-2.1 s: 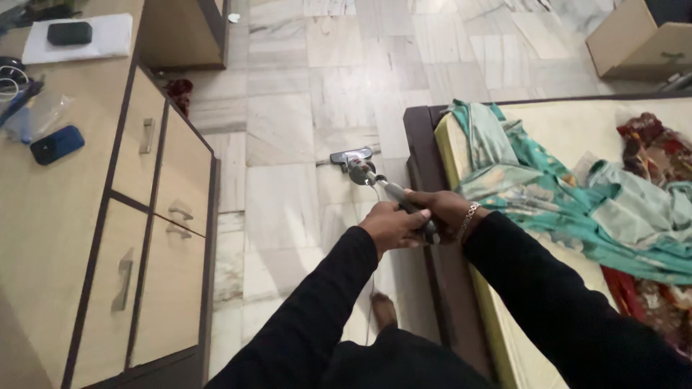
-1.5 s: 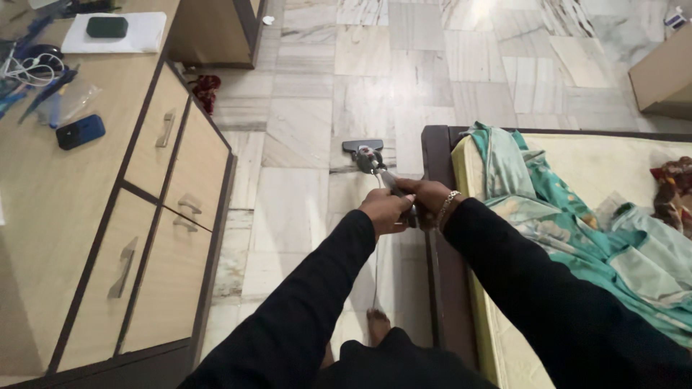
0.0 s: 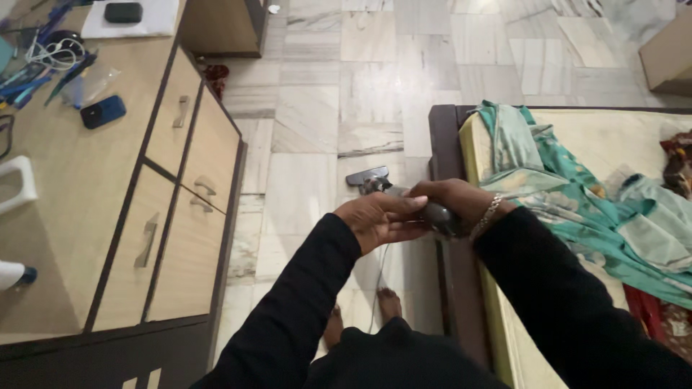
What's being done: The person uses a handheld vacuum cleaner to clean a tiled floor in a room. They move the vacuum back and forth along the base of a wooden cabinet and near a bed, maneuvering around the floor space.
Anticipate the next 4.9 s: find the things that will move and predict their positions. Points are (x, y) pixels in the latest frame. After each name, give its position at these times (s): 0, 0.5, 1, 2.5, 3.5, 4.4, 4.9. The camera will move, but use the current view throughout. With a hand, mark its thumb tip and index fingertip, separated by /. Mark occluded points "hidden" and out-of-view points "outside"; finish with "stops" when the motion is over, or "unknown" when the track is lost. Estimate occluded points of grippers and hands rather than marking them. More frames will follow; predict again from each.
grey corded stick vacuum cleaner: (391, 191) (418, 196) (420, 169) (354, 134) (327, 160) (292, 218) (264, 200)
left hand: (420, 200)/(425, 204) (486, 207)/(495, 214) (496, 170)/(498, 178) (396, 159)/(396, 157) (341, 163)/(343, 180) (309, 214)/(321, 230) (272, 195)/(285, 221)
right hand: (418, 188)/(406, 203) (484, 207)/(461, 211) (475, 168)/(484, 184) (379, 149)/(384, 165) (345, 160)/(350, 174) (316, 216)/(312, 243) (278, 206)/(274, 229)

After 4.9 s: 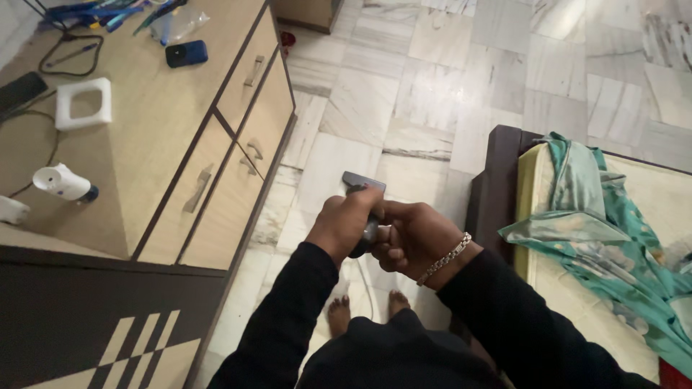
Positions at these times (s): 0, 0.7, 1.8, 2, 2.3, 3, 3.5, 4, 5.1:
grey corded stick vacuum cleaner: (365, 192) (358, 161) (386, 113) (386, 106) (385, 103) (361, 138) (335, 174) (323, 193) (337, 293)
left hand: (375, 190)/(378, 217) (379, 171)/(369, 192) (398, 158)/(392, 163) (396, 145)/(396, 150) (398, 133)/(394, 145) (378, 174)/(377, 180) (346, 210)/(346, 218) (330, 231)/(327, 238) (350, 321)/(350, 327)
right hand: (378, 202)/(372, 224) (380, 179)/(370, 196) (396, 144)/(385, 155) (398, 136)/(388, 145) (396, 133)/(388, 140) (377, 163)/(371, 171) (351, 199)/(345, 210) (338, 219)/(334, 233) (356, 303)/(347, 315)

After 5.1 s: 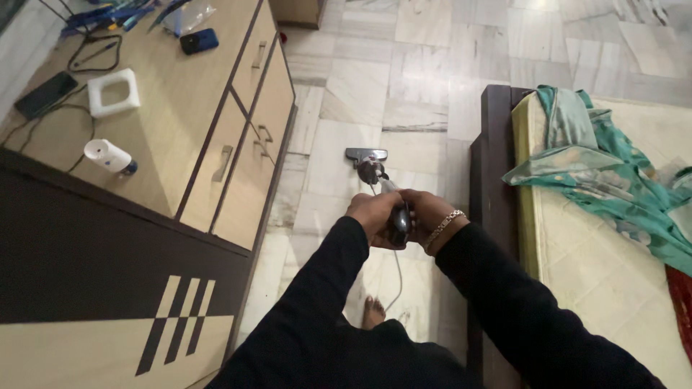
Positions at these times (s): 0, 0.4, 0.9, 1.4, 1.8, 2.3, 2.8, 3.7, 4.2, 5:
grey corded stick vacuum cleaner: (383, 182) (380, 197) (353, 220) (325, 248) (315, 275) (314, 336) outside outside outside outside
left hand: (400, 196)/(398, 211) (400, 211)/(398, 224) (373, 240)/(373, 245) (348, 274)/(348, 280) (336, 302)/(336, 308) (338, 369)/(341, 374) outside outside outside outside
right hand: (401, 190)/(393, 204) (402, 203)/(391, 215) (379, 226)/(371, 240) (355, 256)/(341, 270) (343, 282)/(331, 296) (346, 337)/(331, 353) outside outside outside outside

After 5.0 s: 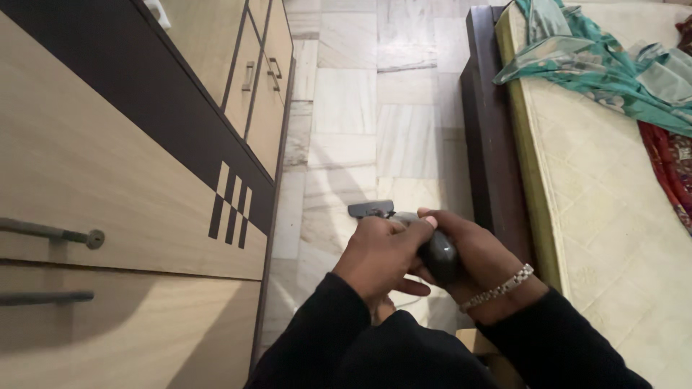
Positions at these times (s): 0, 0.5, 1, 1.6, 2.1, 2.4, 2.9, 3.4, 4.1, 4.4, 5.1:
grey corded stick vacuum cleaner: (396, 217) (377, 215) (367, 193) (369, 175) (369, 150) (370, 130) (379, 88) (380, 56) (368, 27) (357, 11) outside
left hand: (429, 220)/(428, 253) (417, 221)/(414, 258) (398, 218)/(400, 246) (407, 215)/(405, 230) (403, 183)/(404, 199) (406, 161)/(407, 174) (415, 110)/(416, 124) (411, 76)/(414, 93) (400, 45)/(403, 60) (385, 25)/(389, 44) (349, 1)/(352, 19)
right hand: (431, 208)/(408, 230) (420, 206)/(399, 231) (395, 208)/(386, 226) (401, 204)/(394, 224) (397, 173)/(390, 193) (399, 151)/(395, 173) (407, 105)/(403, 124) (403, 67)/(398, 86) (389, 35)/(388, 52) (379, 23)/(374, 39) outside/(342, 14)

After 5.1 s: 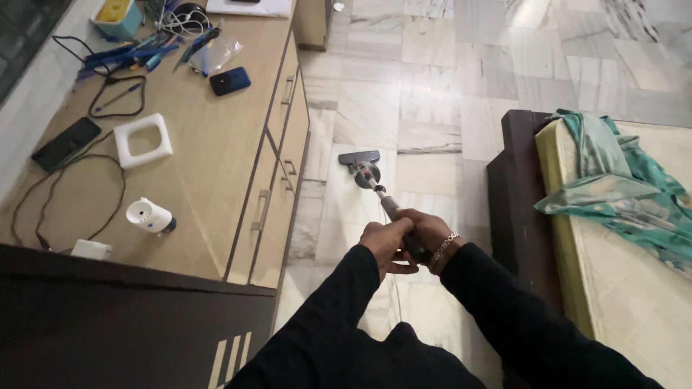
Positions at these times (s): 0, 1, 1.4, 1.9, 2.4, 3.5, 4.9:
grey corded stick vacuum cleaner: (379, 191) (355, 142) (357, 116) (362, 99) (361, 89) (343, 118) (356, 208)
left hand: (410, 225)/(409, 240) (367, 176)/(368, 186) (370, 148)/(368, 158) (372, 133)/(368, 143) (370, 113)/(366, 126) (355, 132)/(357, 144) (366, 217)/(368, 227)
right hand: (400, 209)/(395, 225) (365, 165)/(351, 180) (366, 138)/(352, 150) (370, 122)/(354, 134) (374, 108)/(368, 116) (362, 130)/(351, 137) (377, 221)/(361, 226)

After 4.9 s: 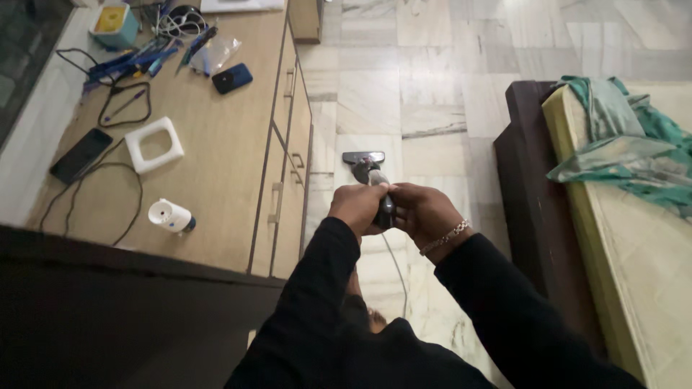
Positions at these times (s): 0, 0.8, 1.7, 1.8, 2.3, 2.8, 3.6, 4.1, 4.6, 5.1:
grey corded stick vacuum cleaner: (374, 174) (385, 224) (362, 313) (358, 331) outside outside outside outside outside outside
left hand: (385, 182)/(387, 194) (401, 232)/(400, 241) (388, 330)/(387, 332) (381, 351)/(382, 351) outside outside outside outside outside outside
right hand: (397, 184)/(381, 192) (415, 238)/(399, 245) (401, 333)/(382, 333) (400, 353)/(382, 354) outside outside outside outside outside outside

